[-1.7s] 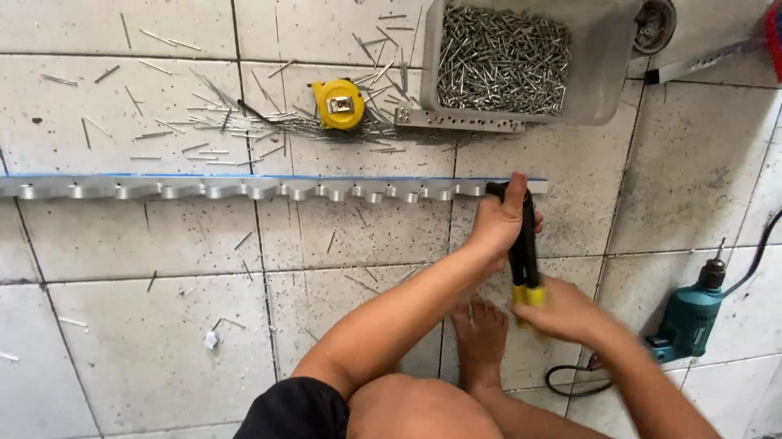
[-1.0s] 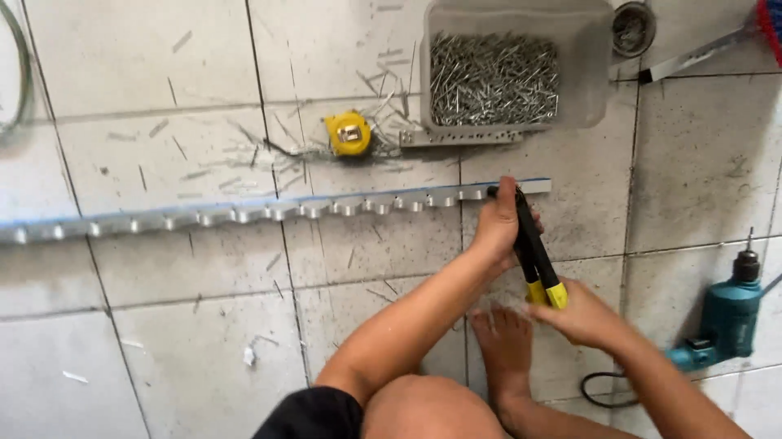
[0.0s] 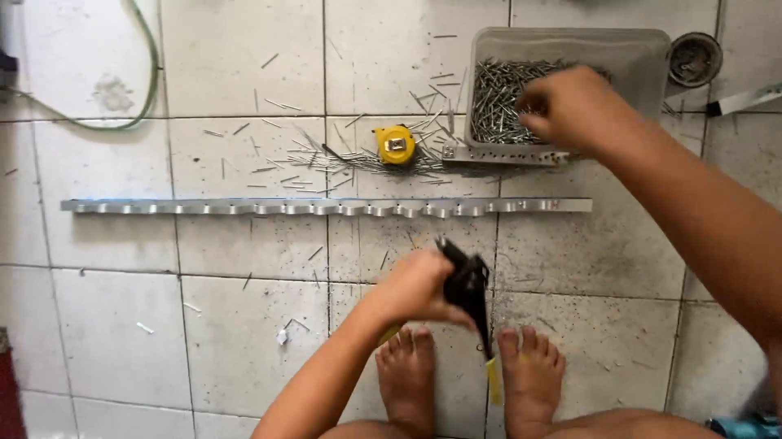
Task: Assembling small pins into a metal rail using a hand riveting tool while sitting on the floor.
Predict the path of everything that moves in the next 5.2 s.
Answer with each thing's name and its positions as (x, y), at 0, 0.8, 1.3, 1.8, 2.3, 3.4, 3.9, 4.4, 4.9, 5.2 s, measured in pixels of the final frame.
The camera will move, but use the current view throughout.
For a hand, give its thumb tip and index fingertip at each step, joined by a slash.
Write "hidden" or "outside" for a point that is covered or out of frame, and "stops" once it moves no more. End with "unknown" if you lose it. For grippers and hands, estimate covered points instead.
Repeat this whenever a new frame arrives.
black hand riveter with yellow grips: (470, 293) (496, 299) (499, 300) (492, 294) (546, 243) (526, 259) (527, 255) (527, 255) (532, 258) (510, 237)
long silver metal rail: (328, 206) (328, 206) (328, 206) (328, 206) (328, 206) (278, 188) (291, 190) (289, 191) (296, 196) (302, 196)
left hand: (470, 331)/(455, 290) (478, 328)/(470, 291) (476, 332)/(475, 291) (482, 329)/(483, 292) (490, 219)/(460, 189) (494, 212)/(527, 235) (492, 199)/(527, 227) (492, 198)/(529, 227) (513, 202)/(537, 233) (522, 262)/(507, 224)
right hand: (526, 123)/(523, 107) (492, 230)/(472, 218) (491, 237)/(475, 220) (496, 268)/(474, 235) (555, 282)/(544, 284) (547, 306)/(559, 311) (539, 320)/(561, 285) (541, 323)/(553, 291) (530, 305)/(541, 302) (583, 315)/(604, 326)

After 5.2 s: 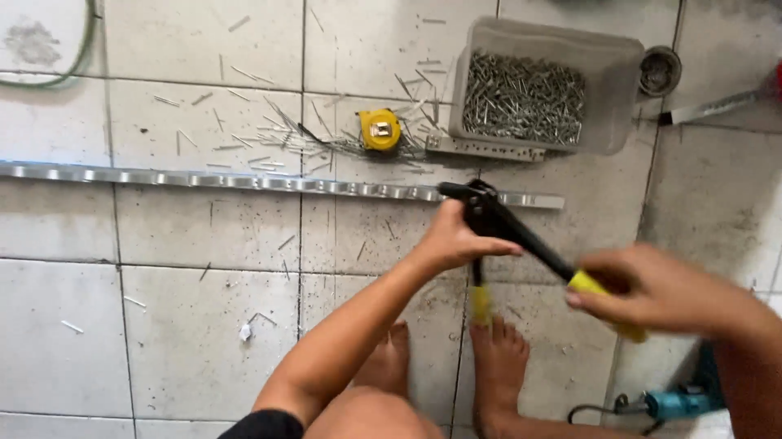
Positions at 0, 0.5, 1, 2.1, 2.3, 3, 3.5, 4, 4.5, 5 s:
black hand riveter with yellow grips: (501, 229) (461, 272) (491, 285) (490, 244) (487, 242) (498, 232) (505, 240) (489, 245) (490, 241) (505, 237)
long silver metal rail: (281, 184) (281, 184) (281, 184) (259, 188) (257, 202) (270, 190) (288, 185) (300, 188) stops
left hand: (515, 253)/(498, 217) (468, 304)/(457, 271) (469, 308)/(468, 280) (483, 205)/(490, 213) (480, 202)/(488, 210) (488, 178)/(506, 204) (475, 198)/(502, 215) (451, 195)/(483, 223) (438, 191)/(482, 219) (473, 176)/(508, 213)
right hand: (569, 303)/(586, 312) (547, 121)/(536, 113) (491, 233)/(498, 228) (496, 300)/(502, 290) (492, 296)/(497, 282) (496, 286)/(508, 290) (506, 290)/(525, 303) (499, 292)/(513, 298) (506, 286)/(522, 280) (499, 283)/(514, 290)

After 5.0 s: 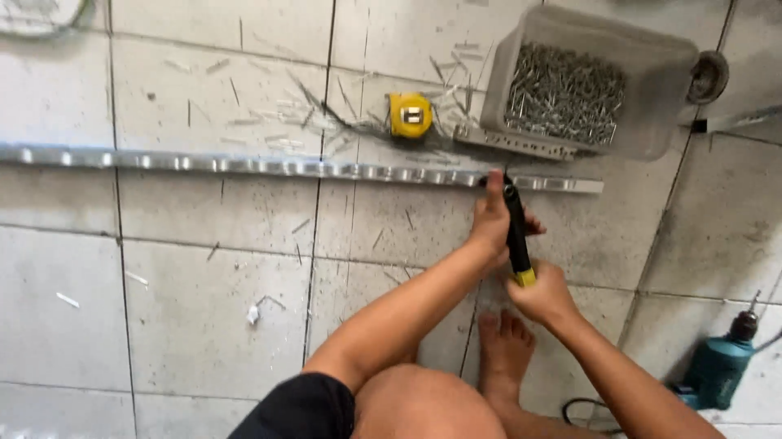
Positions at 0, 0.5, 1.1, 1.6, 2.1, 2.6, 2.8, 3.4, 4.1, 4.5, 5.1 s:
black hand riveter with yellow grips: (517, 234) (525, 232) (525, 216) (460, 267) (496, 272) (498, 280) (497, 277) (503, 234) (505, 229) (517, 218) (519, 217)
long silver metal rail: (308, 168) (311, 169) (316, 165) (316, 165) (316, 165) (316, 165) (316, 165) (316, 165) (291, 156) (296, 159) (285, 153)
left hand: (492, 170)/(523, 211) (509, 174)/(528, 206) (546, 248)/(532, 205) (472, 299)/(451, 269) (488, 302)/(475, 263) (473, 312)/(469, 277) (475, 312)/(472, 271) (512, 222)/(495, 227) (448, 212)/(440, 183) (451, 209)/(439, 175) (448, 216)/(438, 179)
right hand: (506, 279)/(520, 287) (519, 292)/(529, 287) (599, 311)/(614, 322) (552, 94)/(544, 84) (554, 157)/(548, 144) (502, 226)/(493, 219) (498, 221)/(491, 215) (486, 292)/(502, 281) (484, 271)/(492, 270) (520, 259)/(528, 258) (516, 256)/(516, 270)

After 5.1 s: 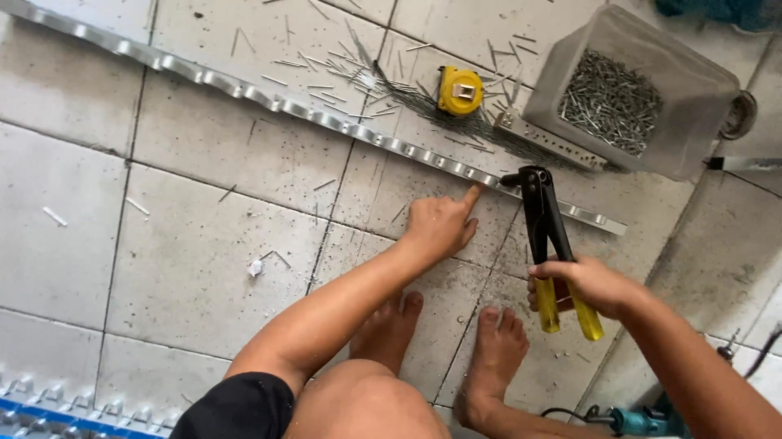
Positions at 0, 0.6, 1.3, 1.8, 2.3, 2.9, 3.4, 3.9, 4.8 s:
black hand riveter with yellow grips: (546, 232) (529, 242) (519, 242) (519, 248) (535, 242) (535, 235) (499, 276) (504, 284) (524, 240)
long silver metal rail: (328, 121) (331, 120) (355, 133) (373, 137) (402, 144) (611, 193) (611, 193) (611, 193) (397, 127)
small silver rivet: hidden hidden hidden hidden hidden hidden (645, 112) (545, 238) hidden
left hand: (475, 218)/(473, 179) (518, 236)/(500, 219) (507, 183)/(530, 217) (505, 187)/(527, 223) (529, 179)/(550, 218) (549, 260)/(540, 220) (495, 306)/(490, 269) (477, 307)/(484, 273) (551, 204)/(539, 213)
right hand: (538, 268)/(532, 282) (516, 280)/(529, 289) (503, 287)/(514, 286) (508, 302)/(521, 303) (515, 292)/(526, 291) (609, 231)/(608, 231) (637, 103)/(633, 97) (559, 227)/(549, 226) (506, 303)/(515, 295)

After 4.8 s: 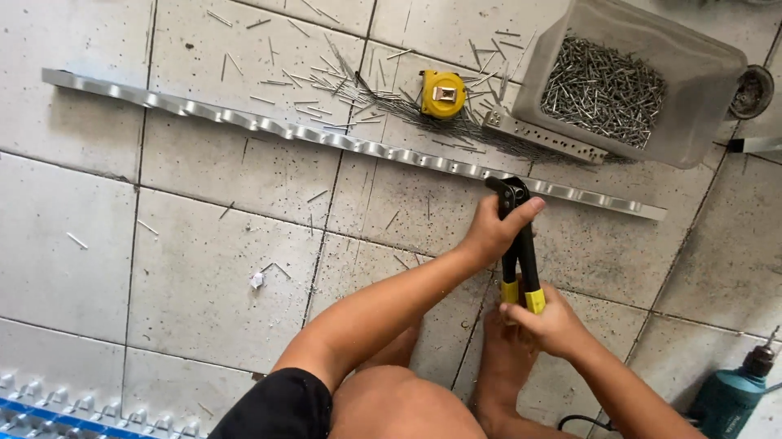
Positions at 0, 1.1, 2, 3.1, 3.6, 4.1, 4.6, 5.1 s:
black hand riveter with yellow grips: (519, 244) (530, 242) (523, 256) (489, 245) (496, 272) (512, 278) (515, 265) (512, 241)
long silver metal rail: (360, 145) (361, 149) (368, 174) (402, 165) (402, 165) (402, 165) (402, 165) (373, 156)
small silver rivet: hidden hidden hidden hidden hidden (528, 234) (514, 209) hidden
left hand: (537, 207)/(529, 216) (520, 180)/(537, 215) (501, 205)/(524, 230) (493, 283)/(493, 237) (494, 304)/(487, 270) (480, 302)/(486, 273) (531, 309)/(521, 265) (524, 199)/(517, 215)
right hand: (508, 309)/(518, 300) (525, 319)/(543, 313) (540, 329)/(538, 320) (608, 134)/(612, 113) (605, 117)/(601, 99) (534, 230)/(519, 225) (535, 252)/(504, 225) (504, 305)/(513, 289)

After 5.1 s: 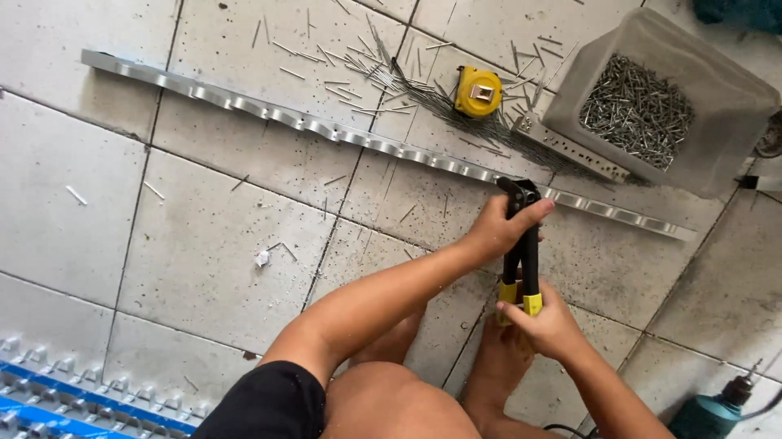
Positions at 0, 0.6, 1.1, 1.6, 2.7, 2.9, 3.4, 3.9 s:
black hand riveter with yellow grips: (523, 248) (522, 246) (528, 246) (533, 252) (538, 257) (538, 253) (542, 255) (566, 235)
long silver metal rail: (391, 146) (380, 146) (386, 144) (406, 158) (405, 155) (405, 158) (421, 159) (445, 172)
left hand: (547, 209)/(533, 223) (530, 203)/(534, 216) (528, 193)/(536, 220) (515, 182)/(539, 224) (531, 176)/(542, 224) (556, 198)/(551, 224) (544, 201)/(550, 232) (583, 266)/(575, 227)
right hand: (505, 309)/(514, 294) (518, 308)/(527, 294) (530, 314)/(540, 288) (528, 325)/(539, 299) (513, 323)/(530, 311) (513, 300)/(528, 304) (518, 309)/(530, 310) (610, 345)/(620, 360)

